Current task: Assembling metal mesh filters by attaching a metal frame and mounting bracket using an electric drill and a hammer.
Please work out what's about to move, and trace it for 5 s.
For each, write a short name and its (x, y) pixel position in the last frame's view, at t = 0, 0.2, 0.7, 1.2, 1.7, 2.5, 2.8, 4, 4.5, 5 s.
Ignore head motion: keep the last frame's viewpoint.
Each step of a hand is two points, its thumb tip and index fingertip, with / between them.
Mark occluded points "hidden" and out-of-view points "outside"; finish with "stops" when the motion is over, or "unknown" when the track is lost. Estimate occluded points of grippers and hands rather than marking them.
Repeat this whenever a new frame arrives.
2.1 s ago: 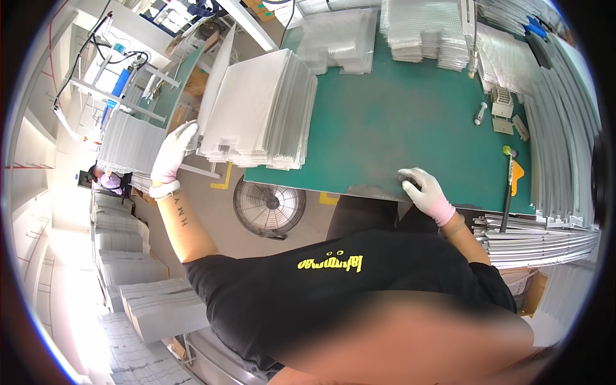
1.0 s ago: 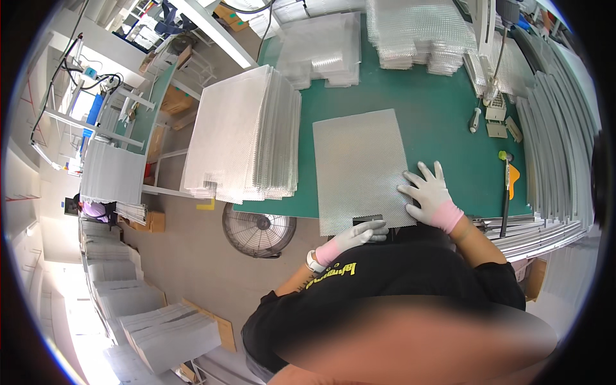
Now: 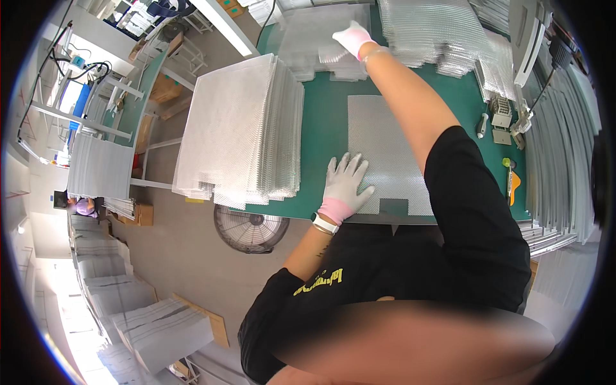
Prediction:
notched metal mesh sheet: (324, 37) (312, 33) (319, 38) (316, 29) (316, 19) (331, 2) (411, 10) (393, 37) (404, 54) (405, 83)
notched metal mesh sheet: hidden hidden hidden hidden hidden (321, 44) (321, 44) (310, 46) (322, 23) outside
left hand: (371, 188)/(363, 161) (369, 189)/(361, 163) (370, 188)/(362, 162) (370, 188)/(362, 162) (371, 186)/(363, 160) (370, 184)/(362, 159) (369, 186)/(363, 160) (333, 44)/(309, 28) outside outside
right hand: (336, 34)/(347, 22) (304, 22)/outside (341, 37)/(336, 27) (329, 8)/outside outside outside outside (453, 48)/(449, 28) (473, 84)/(470, 65) (480, 108)/(480, 91)

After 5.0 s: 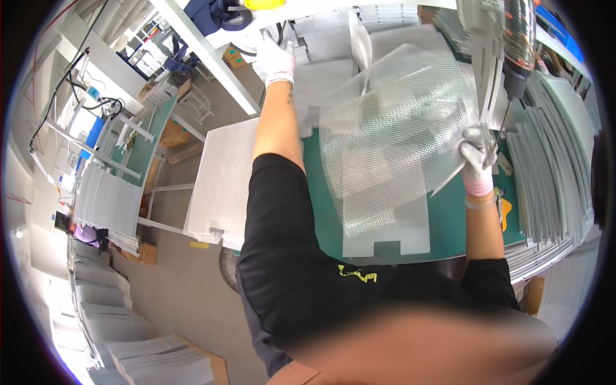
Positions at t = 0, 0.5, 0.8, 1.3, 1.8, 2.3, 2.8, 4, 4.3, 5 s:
notched metal mesh sheet: (393, 135) (379, 148) (369, 141) (350, 143) (352, 136) (348, 133) (336, 121) (385, 193) (387, 208) (382, 199)
notched metal mesh sheet: (274, 53) (335, 96) (343, 107) (331, 115) (333, 113) (332, 109) (334, 94) (336, 104) stops
left hand: (290, 40)/(264, 30) (297, 109)/(308, 108) (317, 107)/(315, 93) (305, 109)/(279, 84) (299, 107)/(290, 97) (273, 84)/(278, 80) (264, 52)/(273, 44) (321, 259)/(313, 229) (354, 252)/(335, 239) (355, 240)/(340, 225)
right hand: (464, 148)/(463, 132) (444, 157)/(439, 140) (424, 160)/(418, 142) (407, 160)/(398, 144) (401, 158)/(416, 126) (395, 149)/(397, 124) (384, 145)/(377, 128) (444, 214)/(452, 182) (425, 244)/(443, 208) (416, 230)/(425, 205)

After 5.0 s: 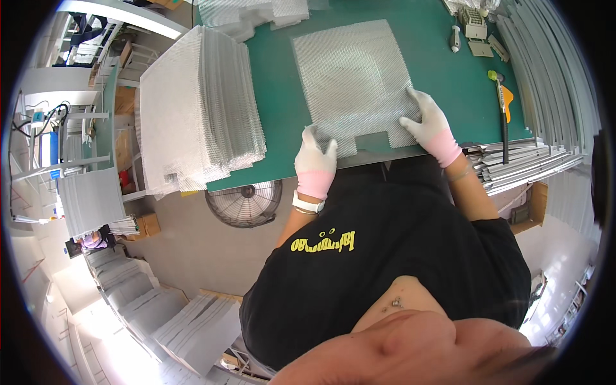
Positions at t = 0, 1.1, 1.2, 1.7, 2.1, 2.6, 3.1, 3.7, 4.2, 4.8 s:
notched metal mesh sheet: (353, 85) (365, 81) (365, 81) (365, 81) (365, 81) (365, 81) (365, 81) hidden hidden hidden
notched metal mesh sheet: hidden hidden hidden outside outside outside (358, 80) (359, 81) (359, 81) (354, 85)
left hand: (334, 140)/(312, 127) (333, 141)/(319, 112) (339, 135)/(329, 108) outside outside outside (335, 145)/(292, 121) (342, 131)/(313, 106) (339, 126)/(321, 101) (160, 152)/(140, 153)
right hand: (404, 119)/(410, 88) (422, 69)/(425, 52) outside outside outside unknown

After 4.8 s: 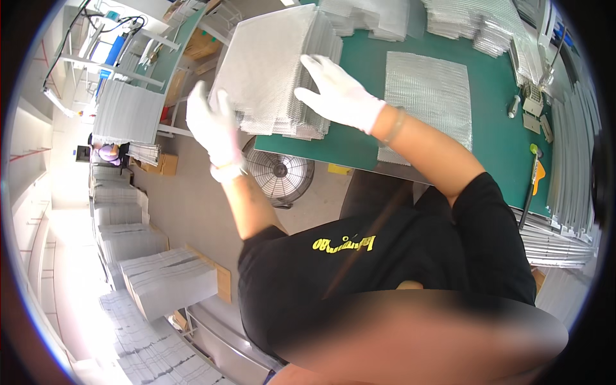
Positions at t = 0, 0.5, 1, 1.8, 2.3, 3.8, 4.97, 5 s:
notched metal mesh sheet: (262, 67) (250, 66) (395, 74) (434, 100) (448, 97) (448, 97) hidden hidden
notched metal mesh sheet: hidden hidden hidden hidden hidden (444, 7) (420, 107) (421, 107)
left hand: (230, 95)/(210, 88) (210, 79)/(205, 79) (362, 149)/(328, 116) (390, 133)/(382, 108) (386, 130)/(380, 102) (463, 74)/(452, 42) (398, 129)/(383, 98) (398, 129)/(383, 98)
right hand: (302, 94)/(306, 64) (262, 96)/(252, 57) (447, 149)/(465, 115) (453, 149)/(460, 128) (465, 137)/(468, 122) (474, 97)/(475, 70) (459, 154)/(465, 139) (458, 154)/(464, 140)

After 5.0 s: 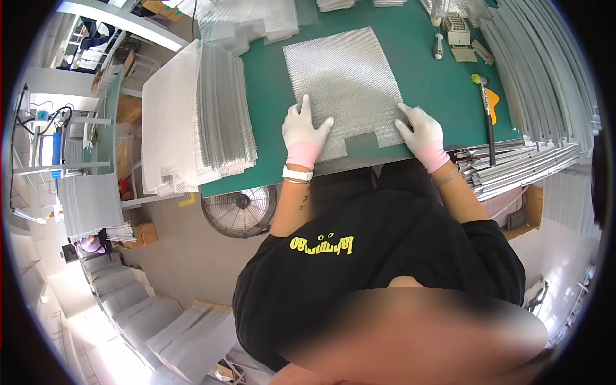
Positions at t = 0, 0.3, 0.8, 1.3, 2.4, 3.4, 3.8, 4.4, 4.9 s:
notched metal mesh sheet: (345, 90) (346, 90) (355, 109) (354, 111) (353, 115) (347, 116) (349, 116) (348, 117) (353, 115)
gray-green mounting bracket: (464, 54) (464, 54) (461, 57) (385, 189) (375, 176) (362, 182) (362, 182) (362, 179) (370, 175)
left hand: (330, 121)/(305, 97) (330, 119)/(304, 95) (342, 151)/(325, 122) (349, 172)/(359, 171) (352, 173)/(352, 169) (358, 180)/(363, 183) (357, 180)/(363, 181) (357, 178)/(362, 177) (362, 192)/(360, 189)
right hand: (400, 121)/(402, 104) (405, 120)/(403, 106) (464, 61)/(473, 47) (383, 195)/(378, 192) (375, 176)/(370, 173) (386, 164)/(382, 171) (384, 165)/(381, 173) (382, 164)/(384, 172) (373, 177)/(362, 182)

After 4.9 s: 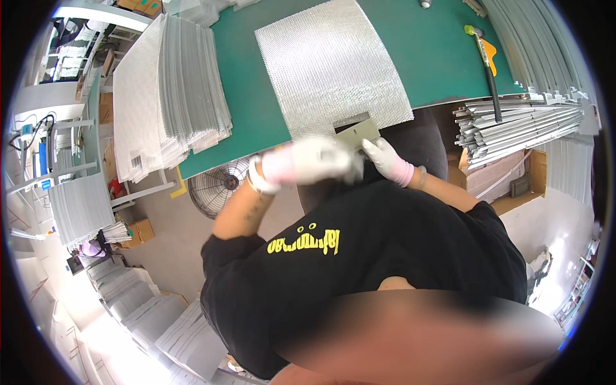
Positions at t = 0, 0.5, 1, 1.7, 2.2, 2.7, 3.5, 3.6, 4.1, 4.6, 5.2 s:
notched metal mesh sheet: (332, 69) (351, 84) (350, 77) (342, 28) stops
gray-green mounting bracket: (358, 134) (398, 135) (388, 129) (370, 94) (356, 70) stops
bendable metal frame strip: hidden hidden hidden (481, 187) (447, 142) (435, 235) (433, 168) (430, 161) (432, 168) stops
left hand: (351, 153)/(349, 151) (394, 117)/(398, 88) (379, 112)/(389, 84) (378, 88)/(392, 63) (426, 160)/(449, 135) (191, 127)/(239, 99) (308, 157)/(306, 143) (295, 145)/(281, 133) (300, 123)/(290, 107) (310, 111)/(291, 85) (366, 134)/(365, 115)
right hand: (363, 138)/(351, 146) (404, 120)/(395, 119) (381, 114)/(369, 119) (486, 179)/(483, 179) (493, 147)/(492, 145) unknown

